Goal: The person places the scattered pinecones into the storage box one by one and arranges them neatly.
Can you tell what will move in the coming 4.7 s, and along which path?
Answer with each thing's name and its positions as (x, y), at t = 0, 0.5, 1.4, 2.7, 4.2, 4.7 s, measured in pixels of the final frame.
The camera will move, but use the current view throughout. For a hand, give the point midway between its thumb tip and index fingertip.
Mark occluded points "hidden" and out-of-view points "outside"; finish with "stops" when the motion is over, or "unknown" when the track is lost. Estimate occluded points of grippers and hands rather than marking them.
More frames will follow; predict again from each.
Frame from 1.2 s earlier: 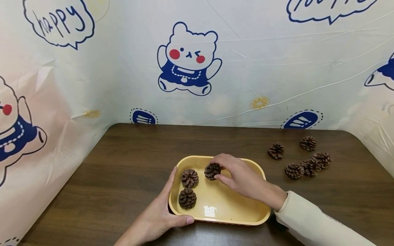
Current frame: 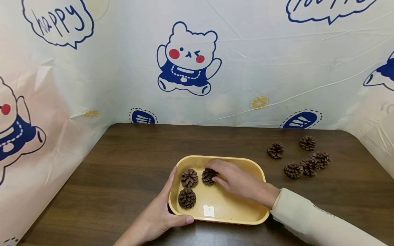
right hand: (203, 173) (202, 174) (204, 173) (203, 173) (230, 156) (249, 147)

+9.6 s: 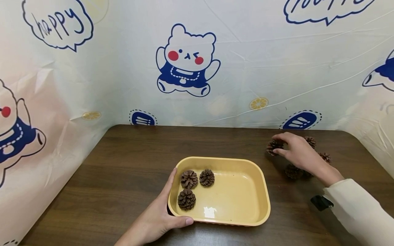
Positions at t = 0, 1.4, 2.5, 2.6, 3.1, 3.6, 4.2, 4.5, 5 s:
brown pinecone: (275, 147) (259, 153) (235, 178) (233, 180) (225, 187) (217, 193) (209, 197) (207, 198) (205, 199)
right hand: (267, 144) (252, 152) (227, 177) (226, 179) (217, 186) (209, 192) (201, 197) (200, 197) (197, 197)

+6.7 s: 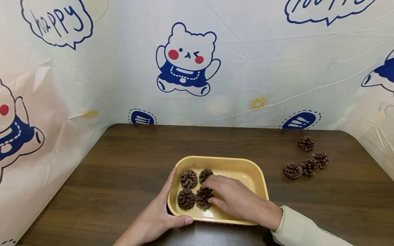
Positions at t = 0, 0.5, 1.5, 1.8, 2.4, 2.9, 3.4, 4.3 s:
right hand: (199, 196) (199, 195) (201, 195) (205, 192) (221, 182) (238, 174) (261, 172) (282, 169)

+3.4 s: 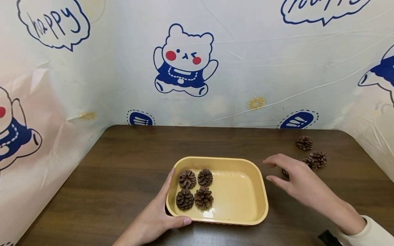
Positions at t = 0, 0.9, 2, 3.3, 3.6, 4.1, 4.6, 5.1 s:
brown pinecone: (286, 172) (286, 172) (291, 170) (290, 169) (290, 168) (288, 166) (285, 165) (280, 165)
right hand: (259, 172) (280, 169) (286, 169) (287, 169) (286, 167) (283, 166) (279, 165) (275, 166)

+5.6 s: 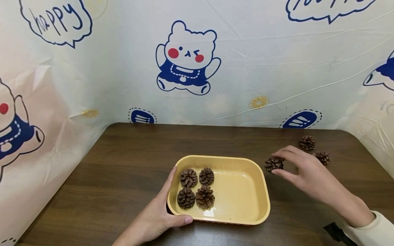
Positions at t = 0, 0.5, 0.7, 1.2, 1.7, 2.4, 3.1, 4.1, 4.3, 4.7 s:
brown pinecone: (274, 164) (260, 168) (253, 171) (242, 174) (233, 175) (228, 174) (225, 175) (224, 176) stops
right hand: (266, 165) (253, 168) (247, 170) (236, 175) (227, 176) (223, 175) (220, 175) stops

